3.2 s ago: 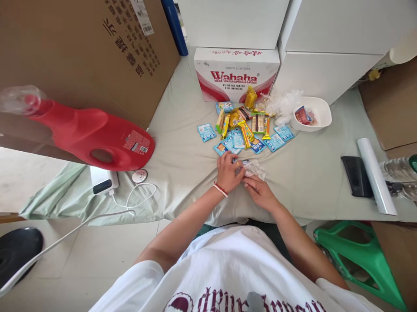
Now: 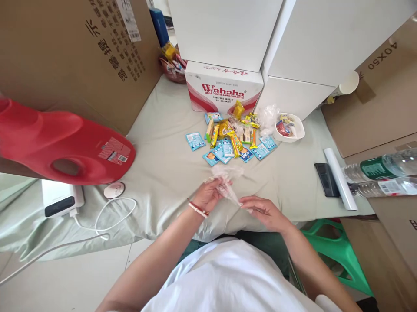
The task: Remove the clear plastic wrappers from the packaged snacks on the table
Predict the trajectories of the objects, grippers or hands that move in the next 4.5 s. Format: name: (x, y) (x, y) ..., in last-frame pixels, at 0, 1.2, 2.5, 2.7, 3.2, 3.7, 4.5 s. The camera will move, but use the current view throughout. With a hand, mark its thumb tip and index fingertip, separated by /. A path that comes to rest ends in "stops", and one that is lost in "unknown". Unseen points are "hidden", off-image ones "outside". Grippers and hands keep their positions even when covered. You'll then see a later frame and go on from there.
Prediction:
clear plastic wrap sheet: (227, 181) hidden (231, 198) (228, 191) (237, 184) (230, 190) (228, 196)
right hand: (252, 204)/(247, 205) (260, 116)/(264, 116) (258, 191)/(257, 183) (236, 193)/(233, 183) (251, 178)/(247, 181) (258, 175)/(254, 178) (247, 198)/(241, 189)

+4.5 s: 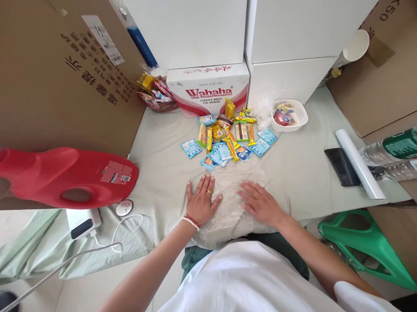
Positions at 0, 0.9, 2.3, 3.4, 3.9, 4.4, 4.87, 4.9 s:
green-ended cracker pack: (242, 132) (241, 126) (233, 194) stops
brown snack packet: (224, 121) (224, 121) (224, 121) (224, 121) (229, 118) (260, 152) (256, 163) (256, 164)
yellow-orange snack stick: (232, 149) (232, 149) (232, 149) (232, 149) (232, 149) (232, 149) (241, 148) (242, 148)
right hand: (249, 200)/(242, 191) (241, 134)/(247, 128) (267, 137)/(266, 139) unknown

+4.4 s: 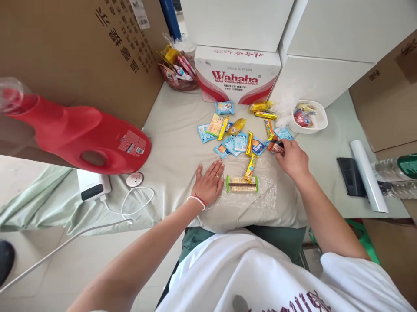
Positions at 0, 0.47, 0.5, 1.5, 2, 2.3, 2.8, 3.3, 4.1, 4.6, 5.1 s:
green-ended cracker pack: (242, 185) (242, 185) (242, 185) (251, 178) (246, 159) (233, 183) (233, 183) (233, 185) (241, 188) stops
brown snack packet: (276, 147) (270, 158) (270, 159) (258, 182) (253, 165) (238, 188) (237, 186) (237, 187) (246, 187) (245, 189) (273, 153)
yellow-orange snack stick: (251, 167) (262, 158) (263, 157) (287, 138) stops
left hand: (222, 178)/(225, 164) (223, 179)/(225, 164) (223, 179)/(225, 164) (226, 187)/(226, 171) (225, 186)/(223, 169) (221, 184)/(222, 168) (220, 184)/(222, 168) (221, 184)/(223, 169) (205, 206)/(220, 191) (213, 194)/(216, 186) (221, 200)/(217, 176)

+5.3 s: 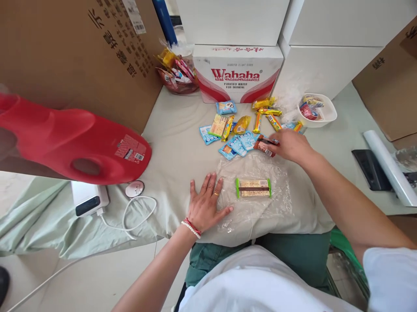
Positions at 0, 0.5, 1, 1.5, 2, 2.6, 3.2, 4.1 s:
clear plastic wrap sheet: (254, 194) (254, 194) (254, 194) (254, 194) (254, 194) (252, 191) (247, 181) (245, 186)
green-ended cracker pack: (218, 126) (231, 153) (246, 187) (248, 187) (252, 192) (255, 188) (256, 187) (249, 186)
right hand: (266, 143)/(268, 141) (214, 122)/(215, 124) (253, 190)/(245, 177) (251, 195)/(250, 182) (257, 200)/(252, 182) (278, 199)/(270, 198) (253, 160)/(247, 152) (259, 198)/(241, 193)

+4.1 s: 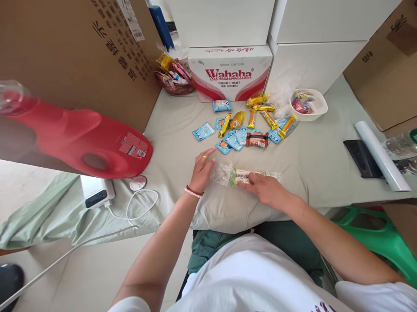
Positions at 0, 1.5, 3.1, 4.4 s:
clear plastic wrap sheet: (240, 177) (241, 174) (320, 101) (320, 101)
green-ended cracker pack: (244, 177) (239, 172) (320, 101) (320, 101)
left hand: (214, 159)/(218, 152) (248, 186)/(252, 182) (210, 205)/(217, 198) (244, 183)/(234, 181)
right hand: (253, 187)/(237, 184) (252, 171)/(250, 172) (280, 92)/(279, 91) (320, 179)/(317, 175)

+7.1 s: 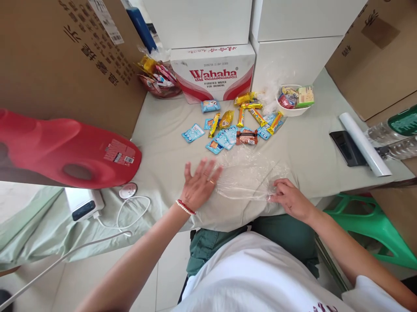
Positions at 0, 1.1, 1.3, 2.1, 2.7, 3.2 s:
brown snack packet: (247, 138) (247, 138) (247, 138) (273, 147) stops
yellow cake packet: (244, 99) (244, 99) (244, 99) (244, 99) (240, 95) (242, 173)
left hand: (214, 180)/(222, 166) (225, 190)/(220, 170) (220, 183)/(221, 171) (223, 193)/(221, 175) stops
right hand: (274, 196)/(266, 202) (275, 209)/(263, 204) (278, 171)/(274, 176) (286, 148)/(274, 143) (249, 92)/(246, 90) (243, 164)/(242, 160)

